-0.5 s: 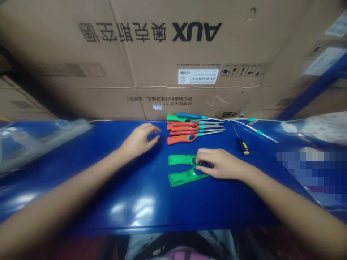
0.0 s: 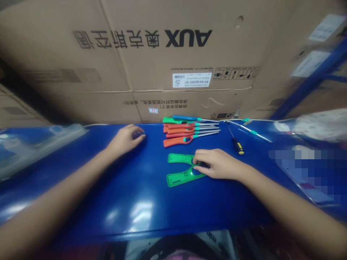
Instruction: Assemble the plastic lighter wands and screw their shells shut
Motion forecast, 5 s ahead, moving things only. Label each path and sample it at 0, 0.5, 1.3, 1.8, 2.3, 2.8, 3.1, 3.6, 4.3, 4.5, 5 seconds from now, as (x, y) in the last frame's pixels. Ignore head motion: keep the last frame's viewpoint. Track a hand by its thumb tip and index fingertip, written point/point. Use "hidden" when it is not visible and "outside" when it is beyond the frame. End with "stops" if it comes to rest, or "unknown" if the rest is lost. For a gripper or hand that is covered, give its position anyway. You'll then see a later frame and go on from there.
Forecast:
green plastic lighter shell half: (185, 176) (188, 174) (187, 169) (180, 167) (180, 167) (181, 167) stops
green plastic lighter shell half: (185, 158) (185, 158) (185, 155) (179, 153) stops
metal lighter wand with teal collar and wires: (252, 131) (255, 131) (240, 122) (209, 144) (201, 149) (204, 157) (204, 160) (203, 164) stops
left hand: (145, 136)/(143, 136) (177, 184)/(186, 161) (174, 176)/(183, 168) (176, 150)/(174, 139) (176, 156)/(179, 152) (176, 159)/(183, 154) (177, 164)/(184, 161) (177, 166)/(184, 163) stops
right hand: (196, 168)/(196, 167) (227, 129)/(226, 126) (234, 125)/(232, 122) (203, 146)/(200, 146) (201, 155)/(198, 154) (202, 163)/(202, 163) (204, 164)/(205, 165) (204, 168)/(205, 170) (202, 166)/(209, 171) (204, 166)/(211, 172) (206, 167)/(210, 173)

